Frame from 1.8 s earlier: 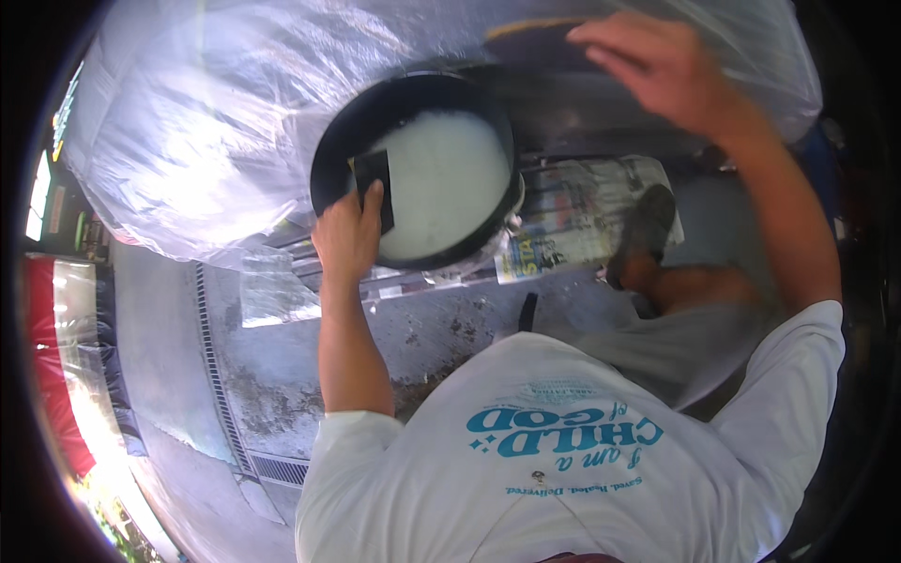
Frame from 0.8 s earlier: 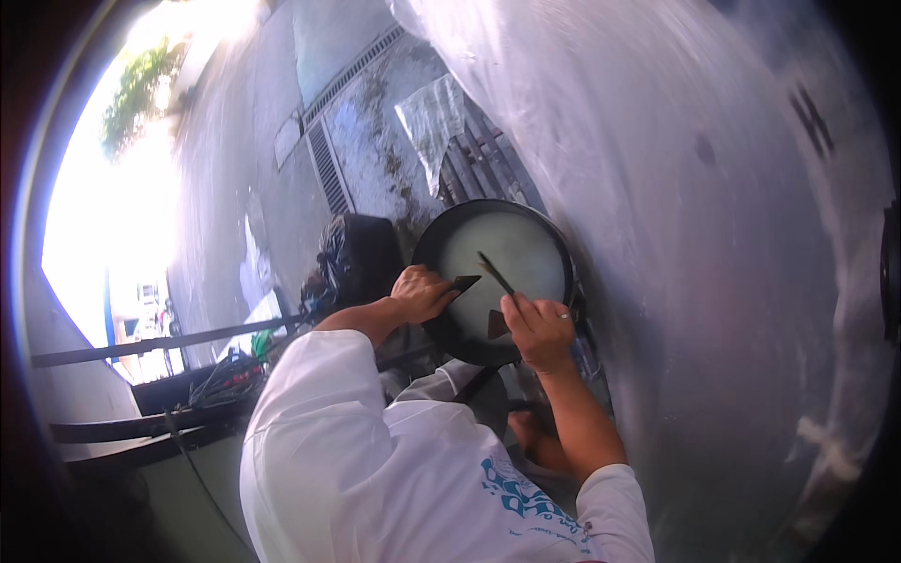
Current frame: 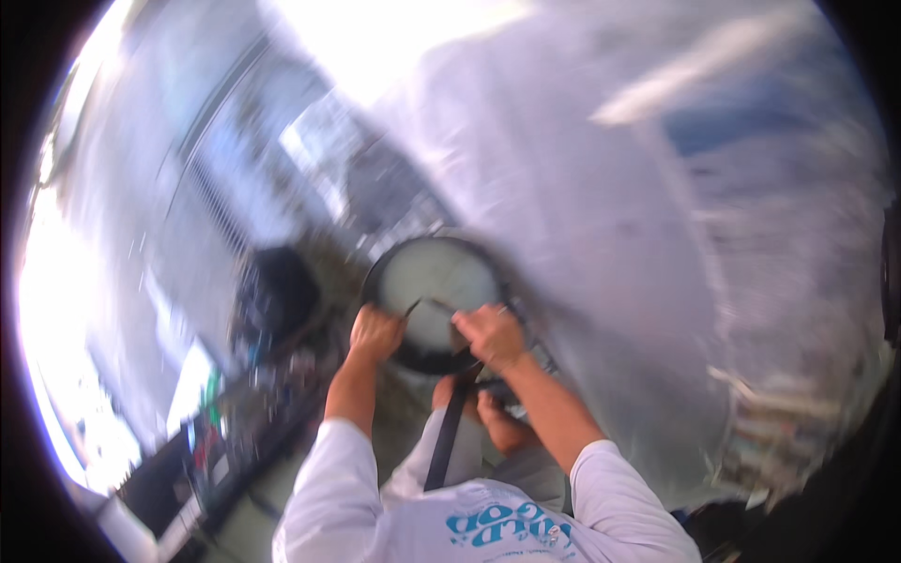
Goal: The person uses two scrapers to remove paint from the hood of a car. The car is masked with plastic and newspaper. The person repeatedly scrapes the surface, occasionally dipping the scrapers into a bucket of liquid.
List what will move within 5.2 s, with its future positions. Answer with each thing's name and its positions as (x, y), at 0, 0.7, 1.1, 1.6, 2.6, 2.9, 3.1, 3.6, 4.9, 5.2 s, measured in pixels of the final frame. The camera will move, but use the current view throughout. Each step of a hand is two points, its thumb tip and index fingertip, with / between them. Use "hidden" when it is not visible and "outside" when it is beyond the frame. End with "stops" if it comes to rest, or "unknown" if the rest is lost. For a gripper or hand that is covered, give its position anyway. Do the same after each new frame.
black sanding block with yellow edge: (408, 311) (400, 312) (351, 308) (359, 324) hidden hidden hidden hidden hidden hidden
black sanding block: (442, 307) (793, 332) hidden hidden (787, 468) (787, 468) (787, 468) (787, 468) hidden hidden
wooden-handled metal scraper: (460, 338) (795, 413) hidden hidden (752, 488) (735, 502) (765, 518) (790, 507) (834, 442) (835, 441)
left hand: (405, 322)/(394, 325) (407, 327)/(397, 334) (356, 322)/(357, 326) (376, 335)/(376, 342) unknown
right hand: (473, 331)/(458, 318) (789, 392)/(821, 361) unknown

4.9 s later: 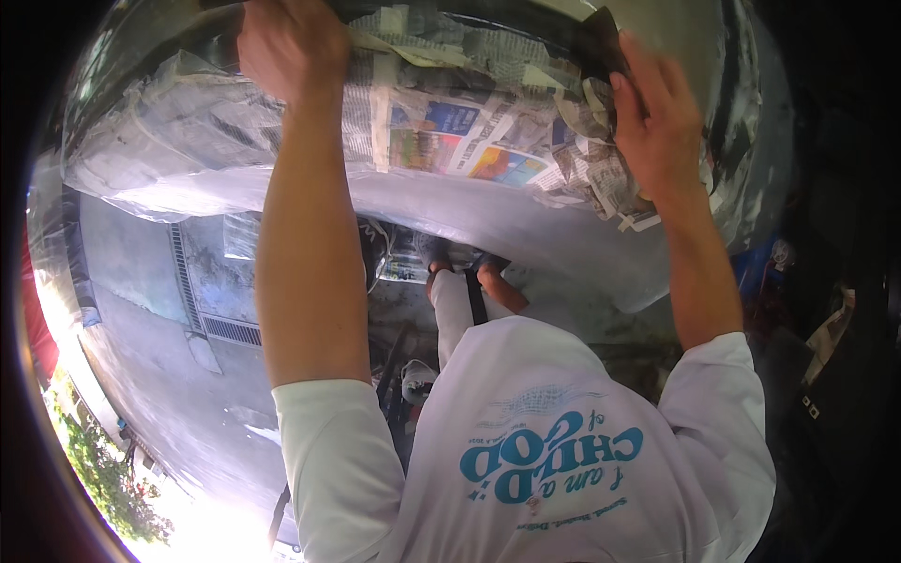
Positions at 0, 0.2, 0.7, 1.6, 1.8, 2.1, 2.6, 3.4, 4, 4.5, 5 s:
wooden-handled metal scraper: (612, 56) (609, 53) (614, 55) (581, 31) (557, 16) (553, 19) outside outside (533, 14) (574, 22) (537, 16)
right hand: (612, 73)/(615, 29) (607, 71)/(608, 27) (615, 76)/(618, 32) (587, 57)/(582, 10) (567, 42)/outside (561, 39)/outside (537, 25)/outside (552, 15)/outside (549, 35)/outside (584, 44)/(567, 3) (560, 41)/outside

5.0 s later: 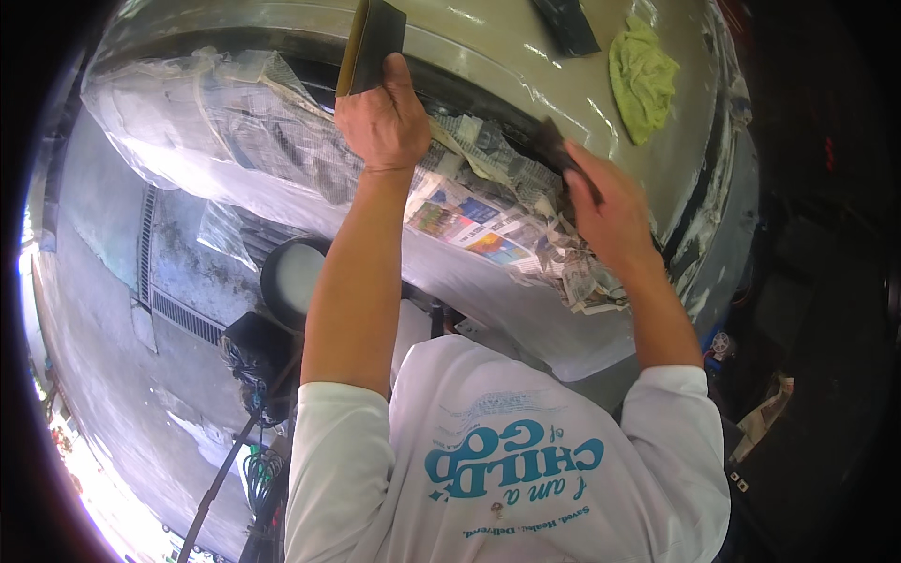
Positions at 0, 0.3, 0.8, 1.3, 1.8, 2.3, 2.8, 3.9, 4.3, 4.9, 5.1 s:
wooden-handled metal scraper: (563, 155) (598, 183) (628, 178) (592, 175) (588, 169) (558, 141) (594, 157) (579, 154) (534, 118) (558, 130) (558, 137)
right hand: (572, 177)/(572, 142) (606, 201)/(612, 174) (631, 197)/(639, 168) (593, 195)/(598, 164) (588, 190)/(591, 156) (568, 166)/(569, 131) (595, 180)/(600, 154) (577, 172)/(584, 136) (549, 144)/(547, 100) (566, 150)/(564, 118) (558, 144)/(554, 111)

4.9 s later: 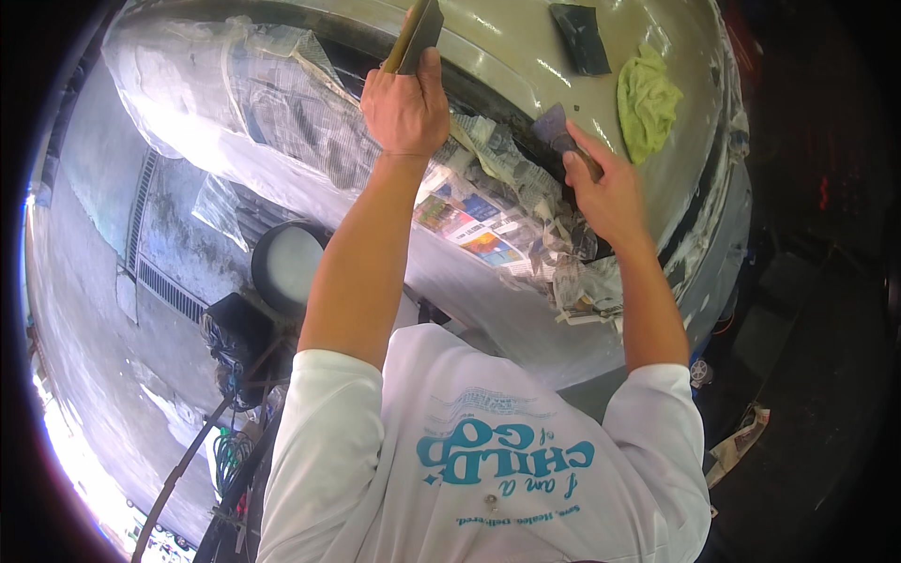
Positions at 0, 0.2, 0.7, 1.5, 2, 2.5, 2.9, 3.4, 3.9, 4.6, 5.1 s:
wooden-handled metal scraper: (563, 141) (563, 147) (545, 129) (564, 156) (559, 160) (548, 158) (524, 137) (547, 154) (545, 148) (553, 158) (541, 141)
left hand: (435, 51)/(420, 18) (434, 47)/(418, 16) (435, 49)/(418, 13) (434, 49)/(426, 35) (433, 51)/(426, 35) (429, 55)/(424, 35) (424, 57)/(425, 44) (431, 53)/(428, 43) (432, 55)/(427, 41) (430, 57)/(425, 46) (431, 53)/(421, 26)
right hand: (569, 160)/(570, 131) (562, 154)/(561, 123) (554, 151)/(553, 121) (571, 173)/(571, 143) (567, 171)/(565, 161) (548, 163)/(549, 138) (538, 155)/(538, 132) (553, 159)/(551, 137) (558, 162)/(556, 141) (562, 168)/(563, 147) (549, 154)/(551, 138)

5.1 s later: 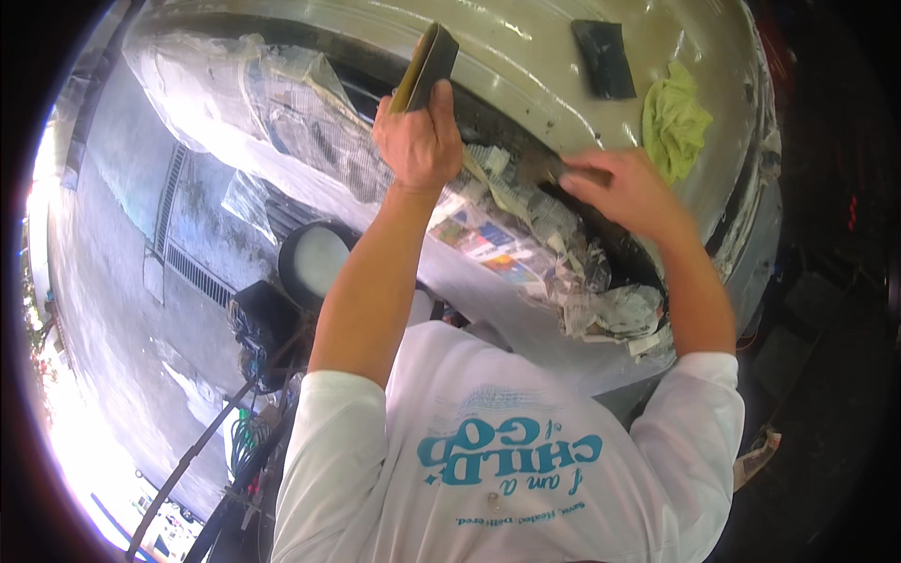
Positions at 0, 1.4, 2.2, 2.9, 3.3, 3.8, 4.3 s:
black sanding block with yellow edge: (425, 68) (435, 90) (299, 54) (299, 46) (297, 48) (294, 62) (310, 56)
wooden-handled metal scraper: (559, 169) (504, 114) (550, 149) (531, 130) (492, 104) (499, 111) (413, 65)
left hand: (442, 80)/(432, 50) (449, 94)/(423, 51) (316, 51)/(307, 45) (317, 46)/(308, 42) (314, 47)/(302, 44) (313, 54)/(305, 44) (328, 55)/(312, 45)
right hand: (565, 185)/(569, 164) (517, 140)/(511, 103) (556, 169)/(554, 133) (538, 153)/(534, 119) (513, 139)/(507, 104) (500, 123)/(491, 92) (434, 92)/(426, 61)

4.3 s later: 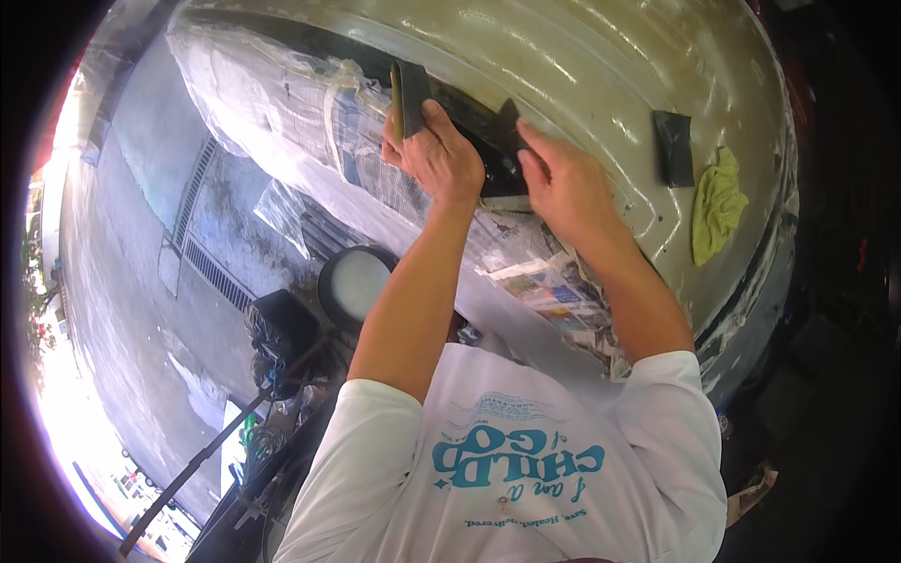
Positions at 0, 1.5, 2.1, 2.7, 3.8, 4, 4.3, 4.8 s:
black sanding block with yellow edge: (408, 100) (420, 95) (420, 104) (419, 105) (415, 116) (415, 120) (412, 119) (419, 108)
wooden-handled metal scraper: (515, 134) (531, 140) (488, 115) (501, 117) (479, 103) (516, 127) (516, 135) (570, 175)
right hand: (533, 165)/(528, 132) (541, 159)/(539, 129) (516, 150)/(513, 119) (518, 141)/(514, 110) (500, 127)/(494, 98) (520, 144)/(514, 115) (522, 143)/(512, 113) (575, 199)/(577, 155)

